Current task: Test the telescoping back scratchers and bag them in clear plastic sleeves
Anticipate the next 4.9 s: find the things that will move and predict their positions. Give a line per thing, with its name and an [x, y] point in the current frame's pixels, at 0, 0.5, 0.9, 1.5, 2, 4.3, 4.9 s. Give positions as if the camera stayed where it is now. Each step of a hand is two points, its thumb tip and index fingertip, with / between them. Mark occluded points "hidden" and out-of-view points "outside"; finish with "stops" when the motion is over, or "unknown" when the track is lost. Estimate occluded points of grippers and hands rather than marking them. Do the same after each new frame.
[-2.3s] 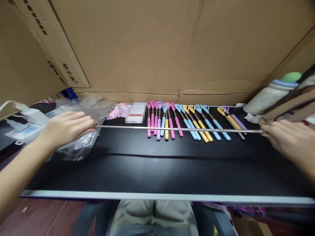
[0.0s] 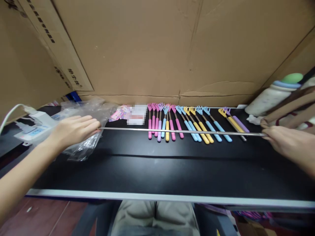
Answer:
yellow telescoping back scratcher: [181, 132] [173, 127] [169, 125] [173, 125] [173, 141] [169, 130] [171, 123]
left hand: [101, 125]/[92, 126] [99, 124]/[96, 123] [93, 118]/[91, 117] [100, 120]/[96, 121] [151, 140]/[143, 141] [89, 124]/[87, 118] [82, 112]/[76, 110]
right hand: [260, 131]/[264, 131] [251, 131]/[250, 128] [245, 132]/[246, 133] [252, 128]/[255, 131] [200, 137]/[203, 143] [262, 149]/[257, 140] [271, 121]/[279, 128]

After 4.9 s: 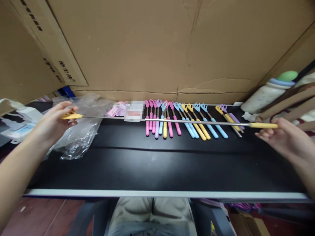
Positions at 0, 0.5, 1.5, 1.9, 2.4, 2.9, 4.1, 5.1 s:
yellow telescoping back scratcher: [170, 121] [171, 122] [172, 140] [177, 140] [171, 136] [170, 134] [175, 123] [174, 127]
left hand: [77, 109]/[70, 107] [88, 116]/[79, 110] [141, 133]/[138, 133] [146, 133]/[144, 131] [150, 136]/[148, 132] [154, 133]/[150, 132] [114, 122]/[107, 120] [87, 118]/[83, 120]
right hand: [267, 119]/[274, 126] [255, 118]/[259, 123] [206, 137]/[203, 142] [208, 136]/[205, 140] [191, 138]/[186, 137] [182, 138]/[183, 136] [230, 126]/[238, 128] [256, 132]/[261, 130]

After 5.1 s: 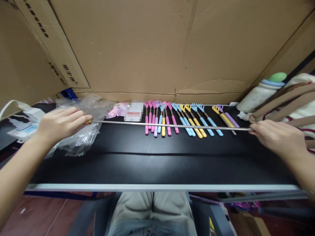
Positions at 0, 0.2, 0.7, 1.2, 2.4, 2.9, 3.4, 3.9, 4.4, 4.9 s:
yellow telescoping back scratcher: [171, 125] [172, 124] [171, 119] [173, 130] [177, 127] [172, 126] [173, 120] [172, 119] [185, 125] [182, 130]
left hand: [90, 117]/[86, 119] [92, 118]/[88, 119] [92, 114]/[92, 113] [146, 127]/[141, 130] [127, 125]/[121, 125] [104, 120]/[99, 120] [94, 116]/[90, 118] [92, 114]/[88, 114] [119, 123]/[116, 123] [144, 130]/[138, 131]
right hand: [248, 129]/[252, 127] [248, 128]/[251, 125] [245, 124]/[246, 122] [193, 131]/[195, 133] unknown

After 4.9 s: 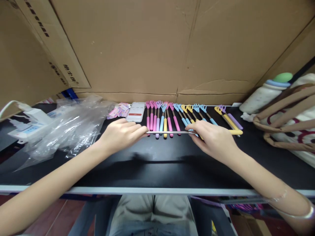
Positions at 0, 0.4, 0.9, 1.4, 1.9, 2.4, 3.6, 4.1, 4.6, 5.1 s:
yellow telescoping back scratcher: [185, 132] [170, 130] [168, 138] [172, 139] [174, 135] [175, 137] [176, 141] [173, 142] [173, 135] [172, 128]
left hand: [146, 132]/[140, 132] [133, 128]/[128, 129] [155, 136]/[146, 138] [159, 137]/[156, 135] [157, 135]/[154, 135] [160, 137]/[155, 137] [161, 142]/[156, 141] [159, 143]/[157, 140] [151, 135]/[147, 132] [99, 122]/[96, 121]
right hand: [194, 131]/[191, 129] [206, 132]/[207, 133] [184, 138]/[187, 140] [176, 139]/[174, 138] [178, 134]/[176, 135] [172, 138]/[172, 136] [175, 142]/[177, 141] [172, 145]/[170, 141] [185, 136]/[189, 137] [242, 131]/[243, 129]

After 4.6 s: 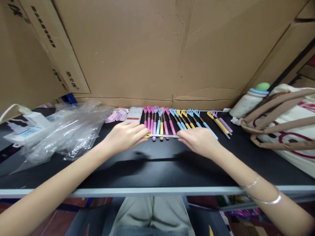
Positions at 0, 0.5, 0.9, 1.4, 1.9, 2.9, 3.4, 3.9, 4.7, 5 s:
yellow telescoping back scratcher: [168, 136] [168, 130] [170, 127] [167, 125] [165, 135] [166, 139] [166, 134] [168, 129] [168, 135] [169, 140]
left hand: [148, 137]/[144, 134] [99, 125]/[95, 123] [92, 122]/[90, 121] [90, 122]/[92, 119] [135, 135]/[135, 134] [156, 138]/[152, 137] [146, 134]/[141, 134] [105, 129]/[99, 128] [136, 134]/[131, 134] [156, 138]/[150, 140]
right hand: [179, 138]/[183, 139] [230, 133]/[232, 132] [238, 131]/[240, 132] [235, 133]/[233, 130] [188, 135]/[187, 137] [166, 140]/[169, 141] [178, 136]/[177, 134] [224, 130]/[224, 128] [196, 137]/[192, 136] [171, 140]/[172, 140]

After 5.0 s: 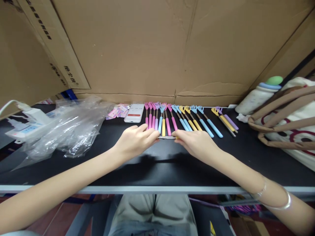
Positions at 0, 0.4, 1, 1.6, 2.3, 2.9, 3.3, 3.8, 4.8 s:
yellow telescoping back scratcher: [172, 138] [171, 135] [171, 132] [170, 133] [173, 133] [173, 133] [172, 135] [172, 136] [192, 117]
left hand: [159, 136]/[152, 138] [160, 134]/[152, 135] [151, 133]/[146, 129] [154, 133]/[148, 131] [148, 131]/[146, 131] [149, 131]/[147, 133] [148, 131]/[147, 133] [148, 132]/[146, 133] [149, 135]/[146, 134]
right hand: [174, 138]/[175, 137] [172, 136]/[173, 135] [182, 134]/[180, 132] [179, 135]/[178, 134] [181, 135]/[180, 133] [180, 135]/[181, 134] [179, 135]/[179, 139] [179, 136]/[178, 139] [197, 120]/[191, 117]

